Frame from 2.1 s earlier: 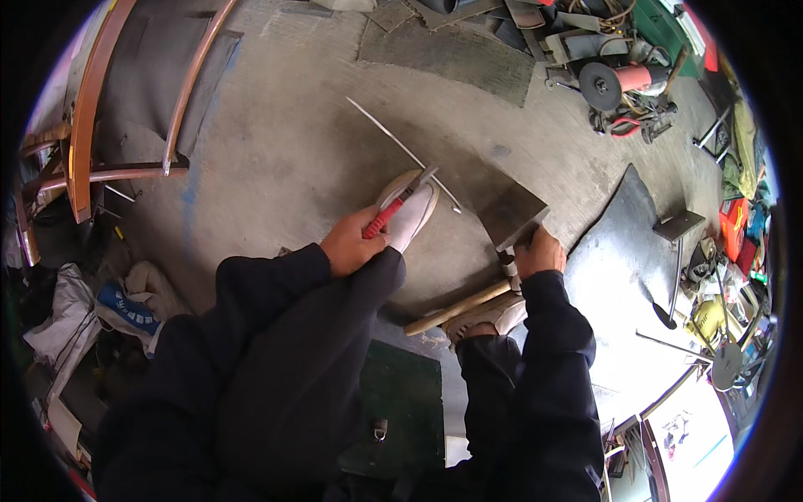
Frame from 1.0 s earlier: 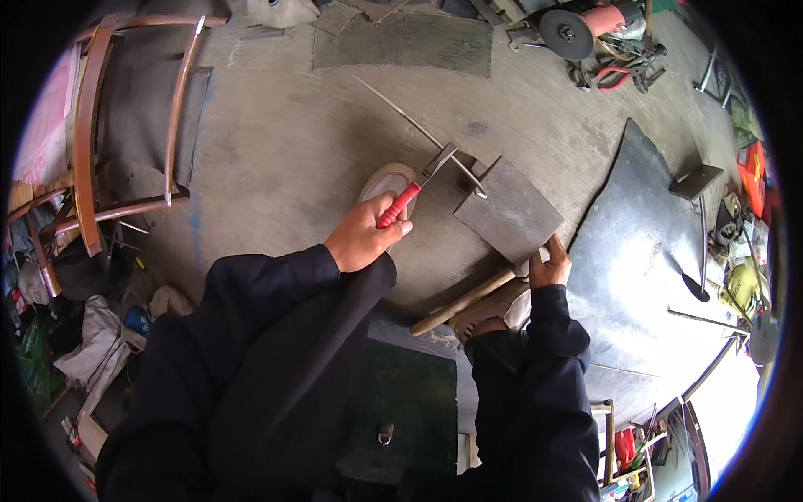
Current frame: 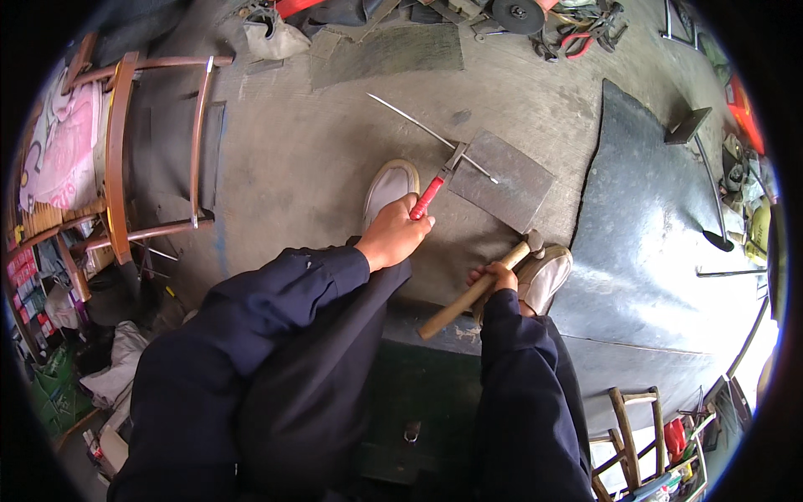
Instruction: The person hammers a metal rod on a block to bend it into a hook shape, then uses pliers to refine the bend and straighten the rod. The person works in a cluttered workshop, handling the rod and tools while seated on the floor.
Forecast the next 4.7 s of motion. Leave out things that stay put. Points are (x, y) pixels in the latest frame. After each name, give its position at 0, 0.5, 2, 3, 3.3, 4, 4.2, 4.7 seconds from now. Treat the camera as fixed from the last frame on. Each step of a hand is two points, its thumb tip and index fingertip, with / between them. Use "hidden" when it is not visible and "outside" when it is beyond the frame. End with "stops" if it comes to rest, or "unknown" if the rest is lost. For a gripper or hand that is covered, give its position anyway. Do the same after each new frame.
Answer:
red-handled pliers: (438, 182) (445, 179) (451, 178) stops
thin metal rod with hooked end: (434, 136) (436, 133) (441, 133) (443, 126) stops
wooden-handled ball-peen hammer: (481, 286) (507, 300) (520, 262) (510, 258) (568, 290) (530, 278) (519, 255) (568, 356)
left hand: (429, 219)/(418, 220) (427, 215)/(426, 215) (437, 216)/(434, 212) (436, 218)/(430, 210) (443, 206)/(432, 203) (436, 213)/(430, 210) stops
right hand: (492, 261)/(490, 264) (500, 278)/(509, 277) (512, 237)/(527, 236) (500, 246)/(513, 251) (543, 251)/(552, 254) (513, 256)/(525, 260) (501, 244)/(514, 248) (544, 277)/(558, 269)

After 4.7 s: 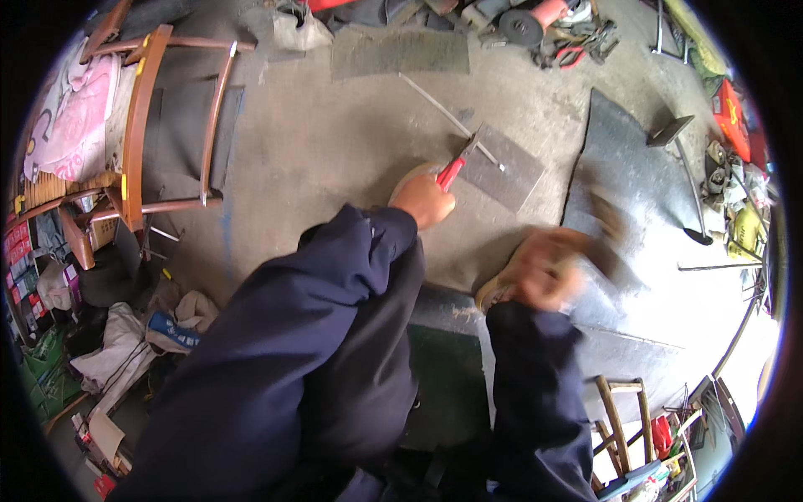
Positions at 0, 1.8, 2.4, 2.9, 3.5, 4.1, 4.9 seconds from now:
red-handled pliers: (457, 164) (446, 173) (448, 188) (445, 172) (451, 171) stops
thin metal rod with hooked end: (453, 119) (444, 115) (455, 137) (444, 130) (449, 128) stops
wooden-handled ball-peen hammer: (565, 270) (516, 226) (501, 240) (517, 241) (519, 228) (518, 216) (558, 225)
left hand: (443, 195)/(438, 194) (431, 199)/(433, 188) (426, 211)/(429, 192) (429, 201)/(427, 194) (433, 200)/(432, 195) stops
right hand: (538, 237)/(549, 232) (519, 181)/(509, 181) (517, 189)/(512, 189) (502, 226)/(508, 229) (502, 224)/(513, 227) (497, 211)/(510, 216) (531, 215)/(539, 217)

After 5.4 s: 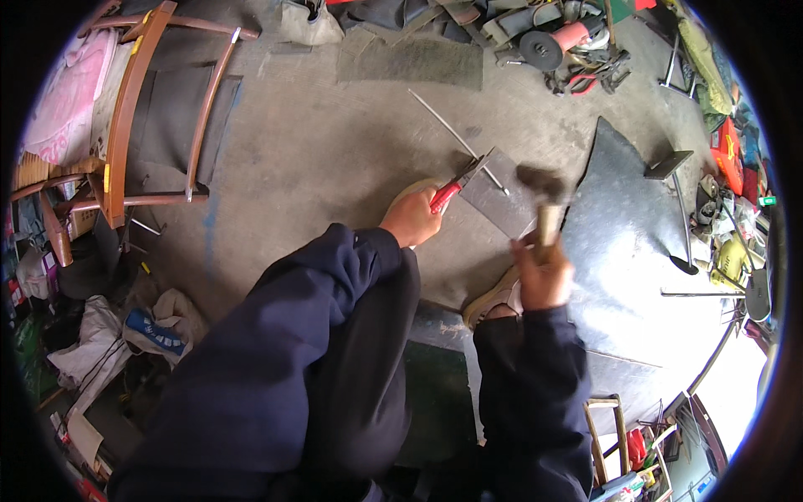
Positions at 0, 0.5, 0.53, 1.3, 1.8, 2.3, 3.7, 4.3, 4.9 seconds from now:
red-handled pliers: (457, 184) (460, 182) (460, 182) (442, 190) (450, 197) (437, 179) (456, 187) stops
thin metal rod with hooked end: (460, 141) (464, 138) (464, 138) (445, 148) (459, 155) (435, 137) (463, 140) stops
wooden-handled ball-peen hammer: (543, 238) (542, 270) (547, 268) (518, 232) (516, 222) (524, 234) (577, 230) (527, 251) (568, 247)
left hand: (435, 208)/(434, 202) (442, 204)/(441, 200) (441, 203)/(441, 196) (419, 213)/(433, 184) (428, 226)/(434, 212) (428, 210)/(433, 190) (434, 205)/(433, 198) stops
right hand: (517, 240)/(529, 240) (522, 265)/(530, 263) (524, 264)/(532, 262) (508, 202)/(510, 196) (501, 210)/(507, 206) (509, 225)/(515, 224) (551, 225)/(557, 225) (509, 247)/(518, 247) (545, 237)/(551, 232)

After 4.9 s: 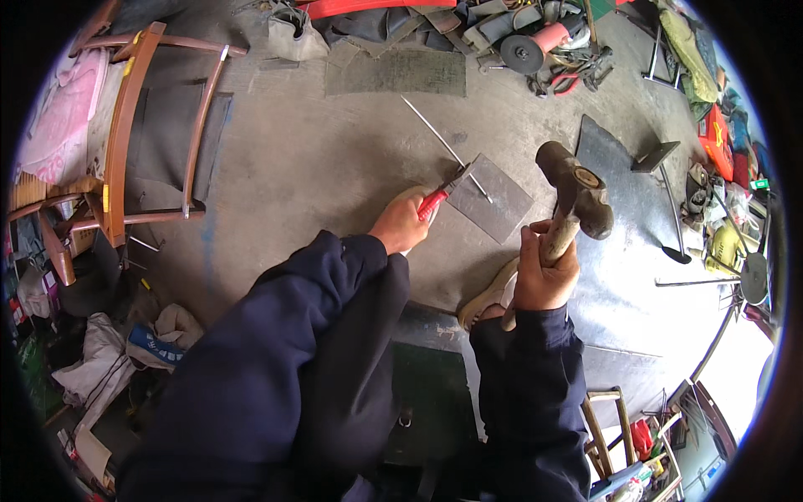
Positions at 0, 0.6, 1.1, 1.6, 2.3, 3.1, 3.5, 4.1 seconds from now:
red-handled pliers: (443, 192) (446, 191) (450, 193) (450, 193) (453, 198) (445, 197) (444, 209) (446, 214)
thin metal rod with hooked end: (449, 148) (452, 146) (458, 148) (458, 147) (464, 155) (455, 157) (456, 163) (456, 170)
wooden-handled ball-peen hammer: (552, 247) (541, 233) (557, 241) (520, 252) (548, 260) (534, 276) (496, 277) (496, 266)
left hand: (423, 213)/(423, 205) (426, 216)/(423, 209) (434, 214)/(430, 204) (427, 215)/(426, 207) (427, 221)/(424, 211) (423, 223)/(420, 216) (422, 238)/(426, 229) (421, 243)/(427, 237)
right hand: (529, 239)/(535, 233) (519, 241)/(532, 229) (540, 237)/(544, 228) (507, 255)/(515, 246) (532, 263)/(538, 257) (518, 263)/(522, 259) (507, 227)/(496, 232) (500, 231)/(499, 227)

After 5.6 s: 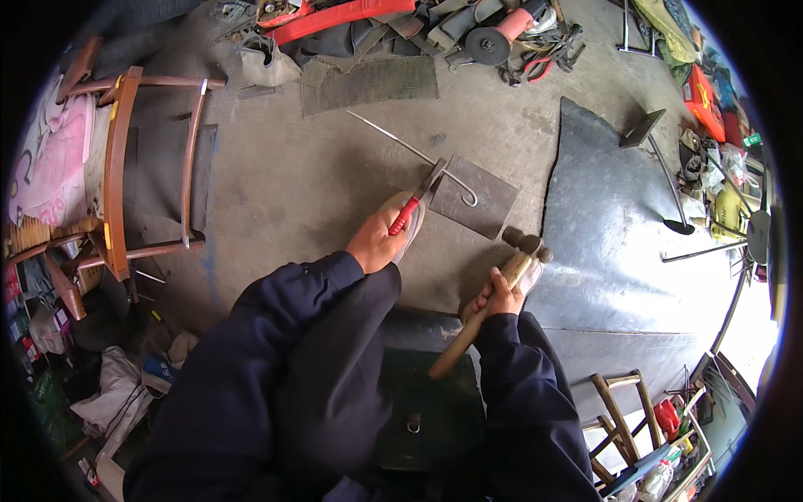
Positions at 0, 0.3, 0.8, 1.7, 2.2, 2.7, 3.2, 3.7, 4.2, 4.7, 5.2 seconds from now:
red-handled pliers: (415, 198) (424, 212) (511, 265) outside outside outside outside outside outside outside outside
thin metal rod with hooked end: (417, 153) (435, 161) (592, 168) outside outside outside outside outside outside outside outside
wooden-handled ball-peen hammer: (487, 305) (481, 309) (463, 330) stops
left hand: (405, 231)/(403, 227) (404, 243)/(403, 238) (443, 300)/(459, 265) outside outside outside outside outside outside outside outside
right hand: (497, 268)/(495, 277) (484, 280)/(482, 289) (602, 302)/(558, 306) outside outside outside outside outside outside outside outside

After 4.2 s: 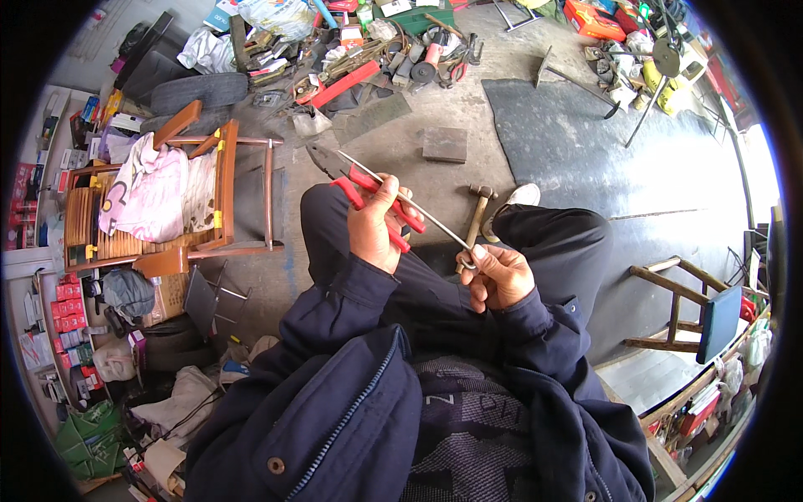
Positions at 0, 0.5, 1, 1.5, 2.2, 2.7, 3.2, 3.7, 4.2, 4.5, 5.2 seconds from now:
red-handled pliers: (358, 188) (362, 188) (363, 186) (375, 188) (355, 185) (357, 183) (360, 188) (362, 190) stops
left hand: (389, 179)/(391, 179) (390, 180)/(394, 178) (393, 179)/(395, 178) (401, 186)/(409, 187) (377, 180)/(384, 173) (379, 182)/(389, 174) (381, 183)/(390, 179) (381, 184)/(389, 178) (382, 184)/(388, 180) (382, 185)/(388, 181) (382, 185)/(394, 185)
right hand: (480, 245)/(462, 259) (485, 243)/(474, 263) (481, 246)/(467, 262) (477, 253)/(458, 263) (479, 260)/(477, 237) (476, 255)/(473, 248) (495, 245)/(481, 238) (507, 241)/(503, 229) (508, 240)/(500, 226) (507, 241)/(500, 229) (494, 246)/(490, 236)

